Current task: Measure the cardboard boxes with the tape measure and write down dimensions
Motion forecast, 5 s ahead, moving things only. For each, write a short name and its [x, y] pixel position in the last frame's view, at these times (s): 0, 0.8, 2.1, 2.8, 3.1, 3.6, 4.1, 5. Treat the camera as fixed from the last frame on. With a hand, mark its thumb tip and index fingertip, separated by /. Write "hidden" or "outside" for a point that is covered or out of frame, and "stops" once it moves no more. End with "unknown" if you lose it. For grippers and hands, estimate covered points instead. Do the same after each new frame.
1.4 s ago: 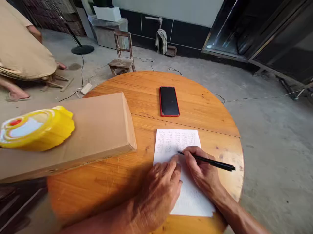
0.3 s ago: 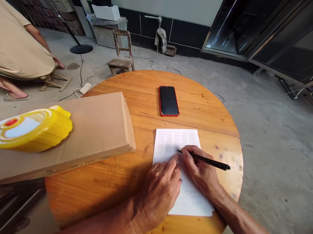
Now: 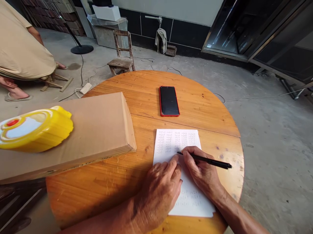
black pen: [205, 160] [206, 160] [209, 158] [208, 159] [208, 158] [215, 157] [204, 166] [197, 178]
left hand: [177, 177]/[181, 169] [177, 176]/[181, 167] [177, 177]/[182, 169] [178, 177]/[182, 169] [178, 177]/[182, 169] [177, 177]/[182, 169] [177, 180]/[182, 169] [159, 233]/[167, 212]
right hand: [185, 152]/[182, 157] [186, 151]/[183, 155] [189, 150]/[185, 154] [188, 150]/[185, 154] [189, 151]/[185, 155] [194, 147]/[191, 152] [196, 156]/[189, 146] [211, 201]/[202, 186]

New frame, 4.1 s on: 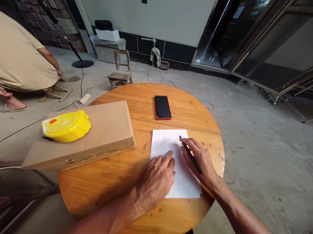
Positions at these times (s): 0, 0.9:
black pen: [191, 155] [185, 165]
left hand: [171, 171]/[175, 162] [156, 214]/[163, 194]
right hand: [184, 148]/[178, 141] [196, 181]/[190, 171]

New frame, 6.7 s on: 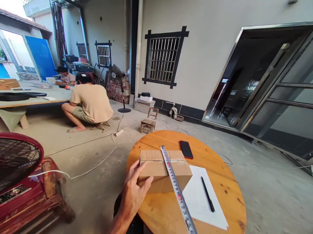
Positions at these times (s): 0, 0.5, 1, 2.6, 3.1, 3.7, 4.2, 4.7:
black pen: [207, 194] [207, 194] [207, 194] [207, 194] [207, 194] [207, 194] [207, 194] [206, 201]
yellow tape measure: hidden hidden outside hidden outside [166, 182] [157, 152] [157, 152]
brown cardboard box: [164, 170] [164, 170] [164, 169] [160, 158] [157, 158] stops
left hand: [148, 175]/[146, 164] [148, 175]/[146, 163] [147, 182]/[134, 163] [145, 168]/[142, 157] [131, 170]/[127, 165] [151, 187]/[148, 173] [143, 167]/[145, 158] [196, 206]/[202, 202]

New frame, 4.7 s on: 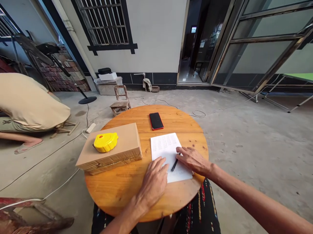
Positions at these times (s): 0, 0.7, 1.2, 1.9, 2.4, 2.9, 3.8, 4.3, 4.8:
black pen: [176, 162] [188, 149] [184, 146] stops
left hand: [164, 173]/[170, 167] [171, 167]/[174, 164] [171, 162]/[172, 156] stops
right hand: [183, 157]/[181, 160] [179, 146]/[179, 149] [174, 144]/[172, 147] stops

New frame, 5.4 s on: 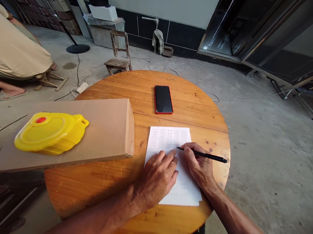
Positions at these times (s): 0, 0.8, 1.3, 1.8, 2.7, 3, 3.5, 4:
black pen: [202, 154] [200, 154] [201, 154] [202, 154] [205, 154] [204, 153] [204, 154] [209, 155]

